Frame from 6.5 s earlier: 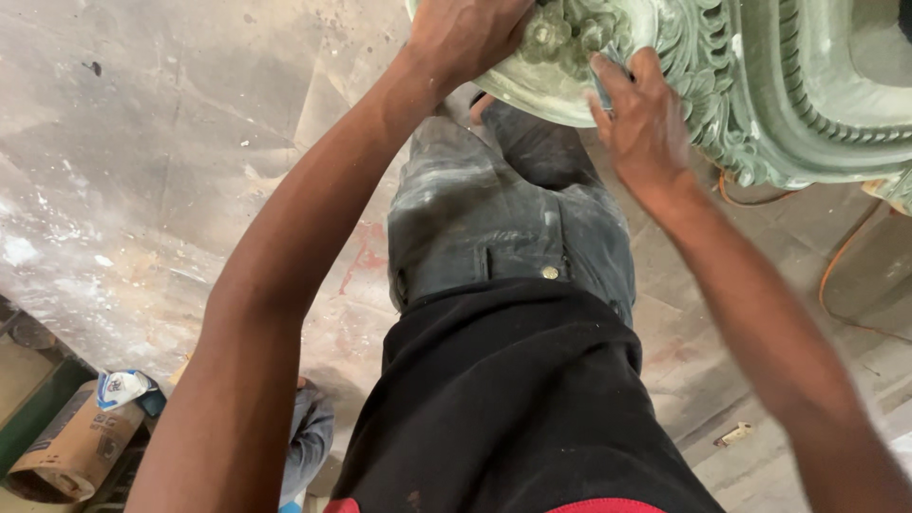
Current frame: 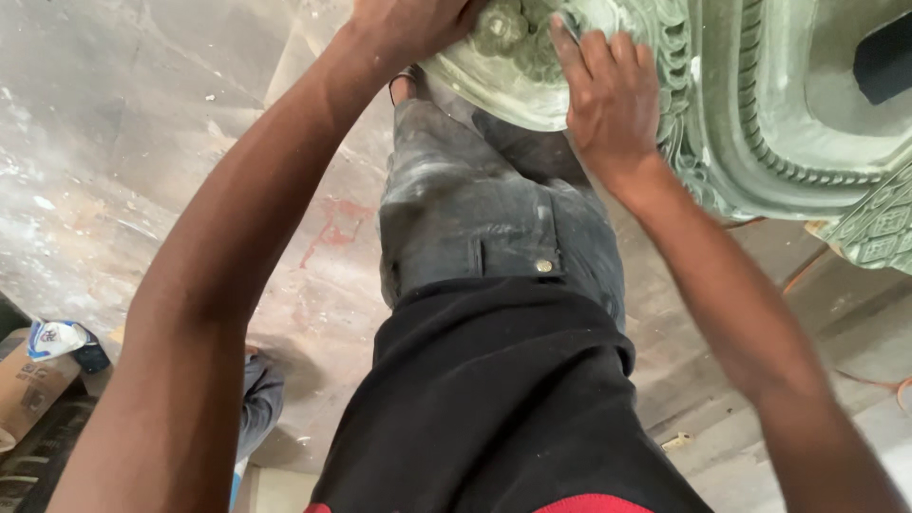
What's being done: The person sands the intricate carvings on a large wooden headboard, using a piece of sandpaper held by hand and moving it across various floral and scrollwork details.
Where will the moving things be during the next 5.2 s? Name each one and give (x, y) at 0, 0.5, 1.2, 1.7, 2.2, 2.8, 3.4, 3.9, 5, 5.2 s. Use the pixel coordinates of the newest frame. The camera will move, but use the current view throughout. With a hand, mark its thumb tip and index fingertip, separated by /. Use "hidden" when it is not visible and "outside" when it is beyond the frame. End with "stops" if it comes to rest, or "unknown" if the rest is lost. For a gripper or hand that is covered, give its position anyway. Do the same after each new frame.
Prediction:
small grey sandpaper piece: (569, 26) (552, 48) (722, 76) (670, 121) (677, 120) (640, 159) (657, 104) (723, 185) (651, 101) (654, 95)
right hand: (586, 79)/(562, 31) (552, 103)/(550, 53) (704, 118)/(708, 80) (659, 143)/(671, 116) (650, 149)/(652, 140) (625, 175)/(635, 145) (643, 137)/(653, 99) (692, 208)/(718, 177) (644, 113)/(651, 77) (644, 102)/(653, 68)

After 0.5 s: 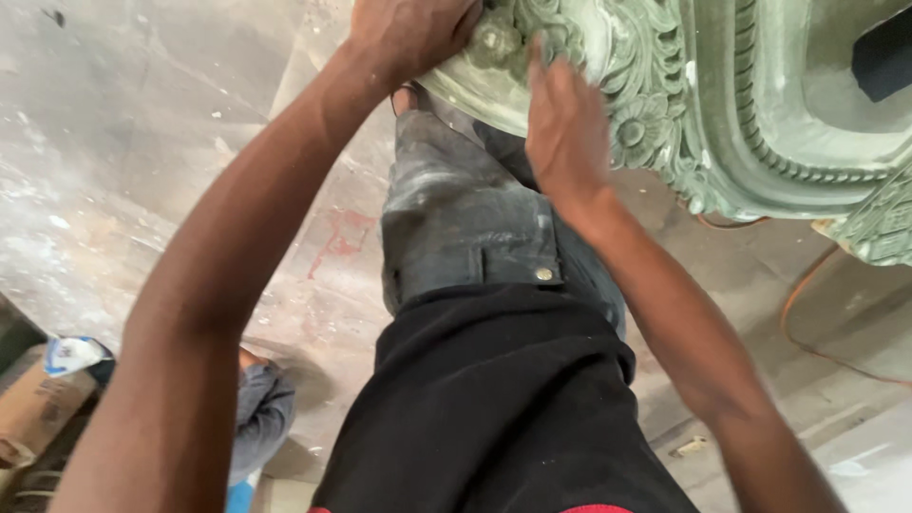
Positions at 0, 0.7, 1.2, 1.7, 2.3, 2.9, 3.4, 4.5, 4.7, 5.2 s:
small grey sandpaper piece: (547, 47) (724, 67) (672, 116) (678, 114) (642, 155) (657, 98) (728, 178) (650, 96) (652, 90) (649, 45)
right hand: (549, 102)/(545, 52) (707, 110)/(709, 72) (661, 138)/(672, 110) (652, 144)/(654, 135) (627, 171)/(637, 141) (644, 133)/(652, 93) (697, 203)/(723, 171) (643, 108)/(649, 72) (642, 98)/(651, 63) (640, 60)/(652, 23)

